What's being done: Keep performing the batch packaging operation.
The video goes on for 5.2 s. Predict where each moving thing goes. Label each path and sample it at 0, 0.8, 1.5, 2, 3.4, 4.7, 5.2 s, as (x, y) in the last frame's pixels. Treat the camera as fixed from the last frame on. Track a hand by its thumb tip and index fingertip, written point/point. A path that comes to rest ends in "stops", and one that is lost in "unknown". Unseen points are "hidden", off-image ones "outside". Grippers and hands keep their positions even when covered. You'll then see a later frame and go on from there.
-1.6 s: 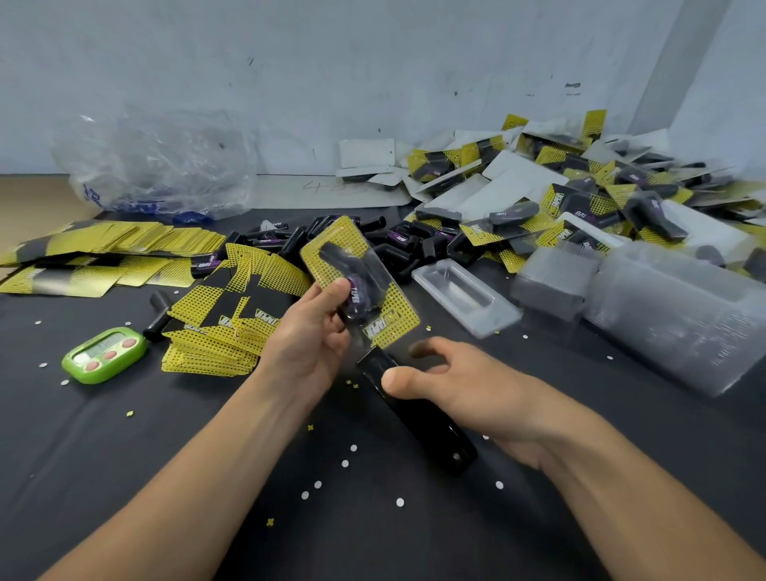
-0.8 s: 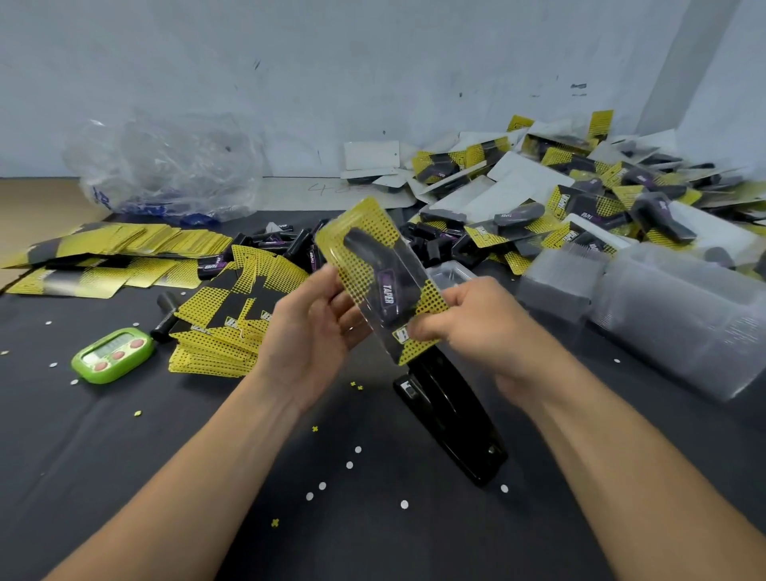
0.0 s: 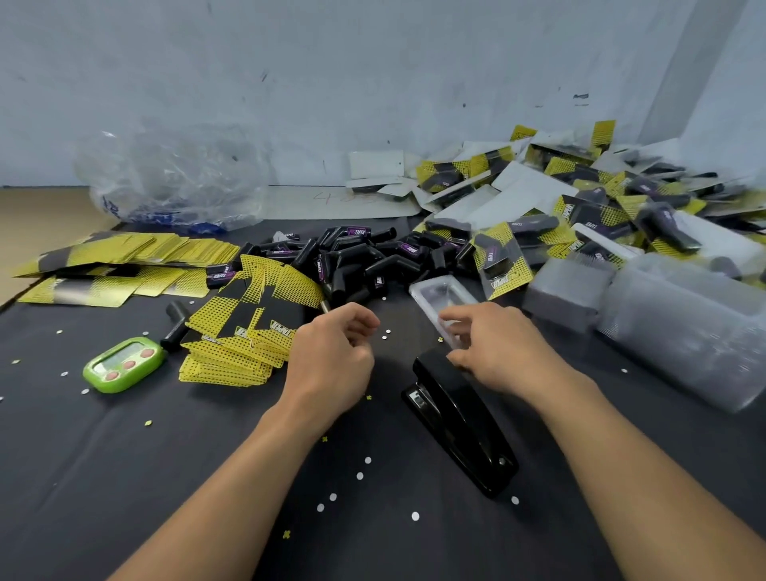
thin stack of clear blister shells: (445, 307) (444, 324) (446, 325) (430, 311) hidden (494, 306) (494, 306)
clear blister shell: hidden hidden (420, 270) (351, 311) (383, 308) (390, 319) (388, 323)
black angled rubber sleeve: hidden hidden hidden hidden (382, 251) (378, 297) (372, 303)
left hand: (352, 342)/(379, 326) (366, 363)/(427, 317) (388, 342)/(419, 290) (331, 297)/(335, 283) (379, 311)/(380, 283) (365, 312)/(363, 282) (365, 316)/(360, 290)
right hand: (452, 356)/(443, 324) (483, 341)/(452, 334) (455, 283)/(444, 285) (444, 294)/(432, 265) (415, 289)/(399, 272) (402, 312)/(379, 295) (388, 327)/(385, 300)

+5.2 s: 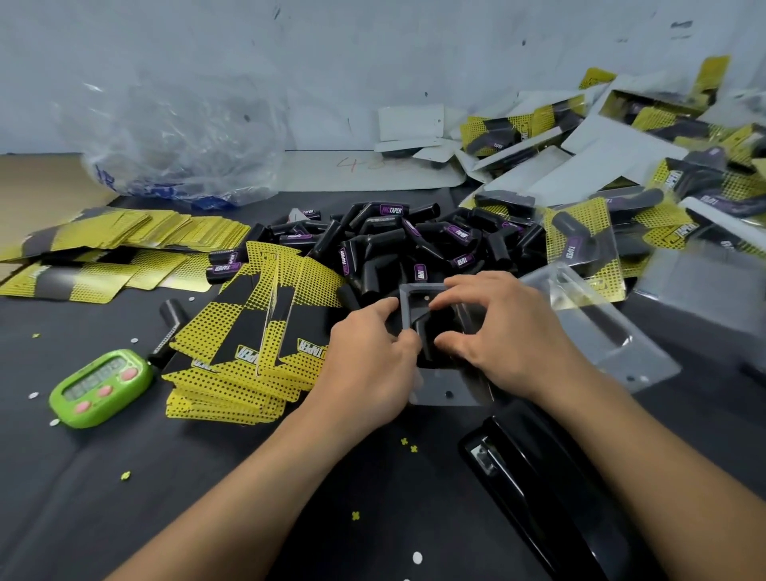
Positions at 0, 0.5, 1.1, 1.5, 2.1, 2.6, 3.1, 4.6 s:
clear blister shell: (440, 344) (431, 348) (431, 348) (431, 348) (436, 324) (438, 323) (449, 300) (389, 258)
black angled rubber sleeve: (429, 333) (428, 336) (428, 336) (428, 336) (447, 319) (447, 316) (447, 295) (390, 250)
yellow and black backing card: hidden (296, 286) (345, 240) (450, 268) (456, 292) (501, 326) (539, 377) (469, 333)
left hand: (404, 324)/(397, 287) (351, 309)/(303, 254) (344, 234)/(347, 238) (383, 275)/(401, 282) (426, 314)/(400, 278) (428, 328)/(414, 310) (409, 316)/(386, 312) (398, 298)/(373, 270)
right hand: (434, 338)/(429, 301) (461, 302)/(448, 287) (443, 276)/(441, 267) (482, 261)/(479, 268) (452, 299)/(450, 300) (459, 325)/(470, 292) (512, 375)/(460, 372) (434, 357)/(432, 282)

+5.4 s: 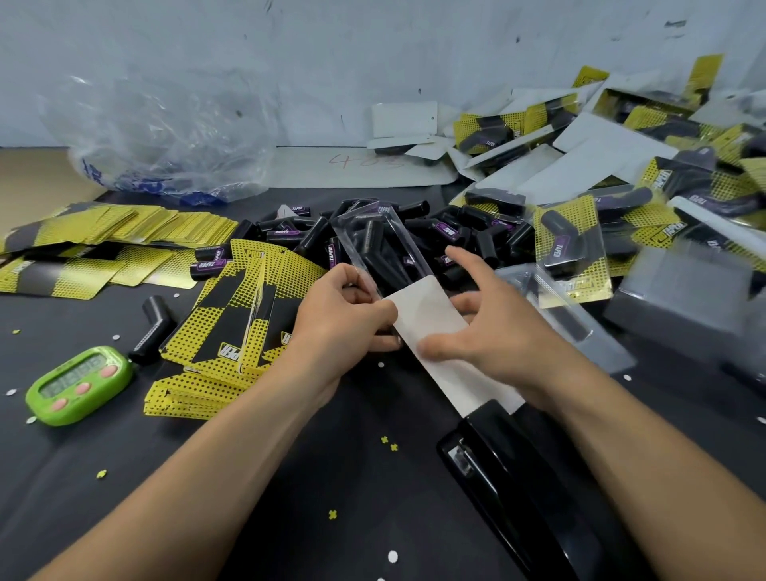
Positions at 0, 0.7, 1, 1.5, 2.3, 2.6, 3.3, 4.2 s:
clear blister shell: (383, 254) (392, 258) (396, 259) (396, 262) (390, 270) (384, 274) (395, 273) hidden
black angled rubber sleeve: (378, 249) (388, 258) (392, 259) (394, 259) (380, 270) (379, 274) (392, 276) hidden
yellow and black backing card: (455, 347) (463, 349) (473, 361) (467, 358) (479, 373) (474, 372) (470, 365) (409, 314)
left hand: (390, 317)/(382, 297) (392, 321)/(384, 306) (400, 329)/(389, 309) (400, 322)/(390, 311) (407, 302)/(407, 302) (408, 314)/(403, 310) (391, 320)/(410, 295) (378, 276)/(372, 256)
right hand: (418, 351)/(438, 258) (424, 323)/(431, 332) (433, 300)/(459, 335) (442, 287)/(477, 340) (421, 314)/(424, 332) (416, 319)/(431, 341) (419, 307)/(475, 337) (427, 308)/(444, 344)

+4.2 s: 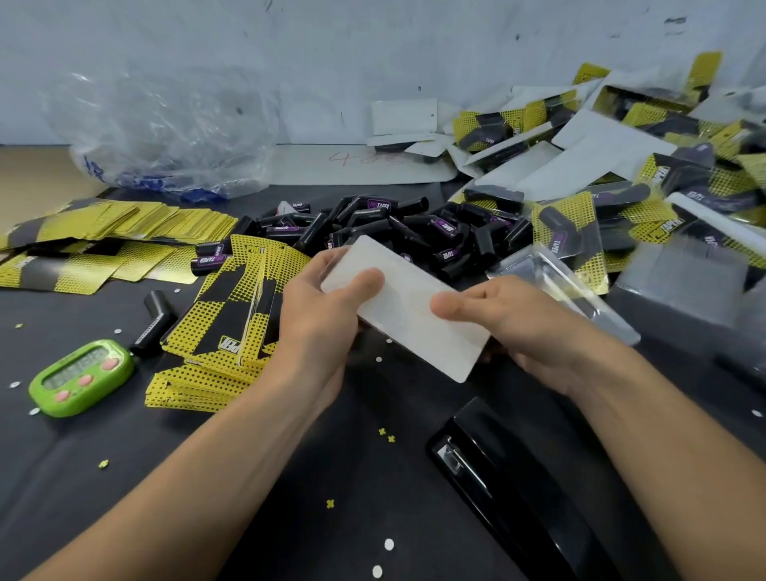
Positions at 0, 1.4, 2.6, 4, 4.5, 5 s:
black stapler: (512, 489) (512, 489) (463, 333) (470, 345) stops
clear blister shell: hidden (394, 269) (345, 262) (351, 242) (360, 244) (368, 250)
black angled rubber sleeve: hidden (386, 262) (339, 258) (340, 234) (350, 241) (357, 243)
yellow and black backing card: (407, 308) (392, 268) (342, 260) (351, 240) (360, 244) (368, 250)
left hand: (376, 271)/(370, 251) (388, 267)/(396, 263) (358, 257)/(349, 268) (364, 247)/(334, 254) (374, 254)/(355, 252) (379, 257)/(357, 250)
right hand: (424, 302)/(441, 338) (433, 289)/(421, 289) (431, 288)/(493, 341) (466, 382)/(416, 298) (459, 372)/(415, 306) (451, 368)/(412, 308)

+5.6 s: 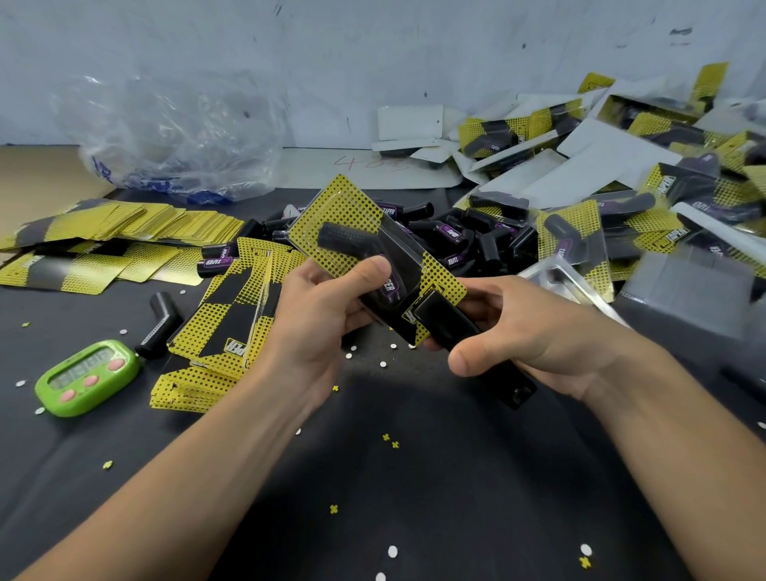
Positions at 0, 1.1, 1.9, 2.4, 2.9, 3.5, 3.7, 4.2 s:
black stapler: (474, 349) (464, 377) stops
thin stack of clear blister shells: (572, 292) (572, 292) (572, 292) (587, 310) (457, 304) (465, 314) (471, 310) (540, 306)
clear blister shell: hidden hidden hidden hidden hidden hidden (439, 291) (416, 282)
left hand: (396, 267)/(363, 265) (391, 265)/(374, 269) (346, 287)/(328, 294) (357, 310)/(345, 294) (413, 299)/(415, 271) (416, 288)/(418, 273) (422, 294)/(408, 266) (361, 260)/(374, 229)
right hand: (456, 374)/(419, 320) (429, 300)/(433, 321) (470, 325)/(443, 298) (521, 316)/(500, 259) (438, 313)/(424, 246) (445, 299)/(428, 246) (448, 292)/(435, 236) (492, 279)/(470, 274)

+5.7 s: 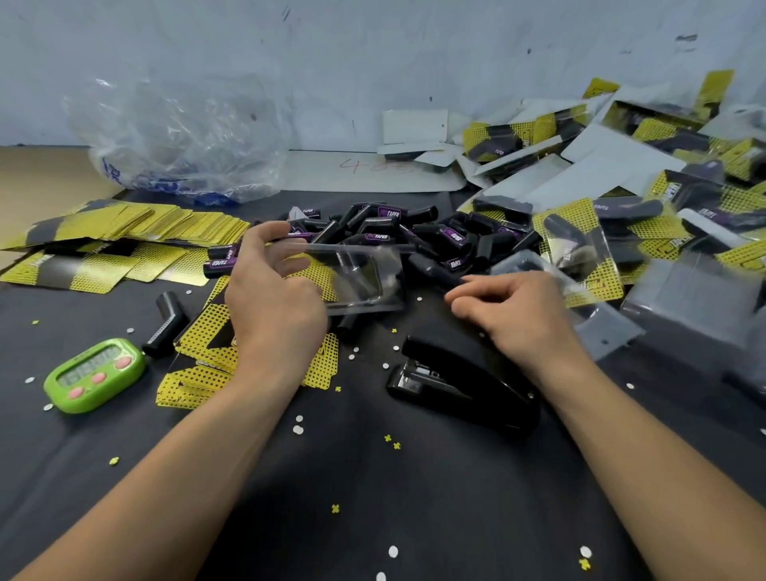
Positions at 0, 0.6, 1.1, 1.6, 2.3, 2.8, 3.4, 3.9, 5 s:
clear blister shell: (341, 278) (419, 329) (436, 320) (431, 319) (433, 311) (438, 318) (441, 317) hidden (429, 305)
black angled rubber sleeve: (436, 274) (421, 292) (419, 315) (425, 325) (428, 317) (440, 322) (444, 322) hidden (438, 317)
yellow and black backing card: hidden hidden hidden hidden hidden (305, 290) (317, 229) (404, 271) (496, 302)
left hand: (294, 300)/(286, 229) (387, 287)/(414, 285) (385, 303)/(403, 288) (388, 306)/(399, 284) (359, 264)/(355, 230) (331, 298)/(289, 238) (281, 202)/(250, 170) (377, 257)/(370, 236) (408, 307)/(389, 352)
right hand: (453, 304)/(445, 293) (454, 316)/(435, 280) (451, 333)/(440, 324) (460, 302)/(452, 277) (461, 319)/(460, 302) (482, 285)/(473, 293) (485, 256)/(472, 258) (431, 315)/(424, 295) (450, 322)/(522, 202)

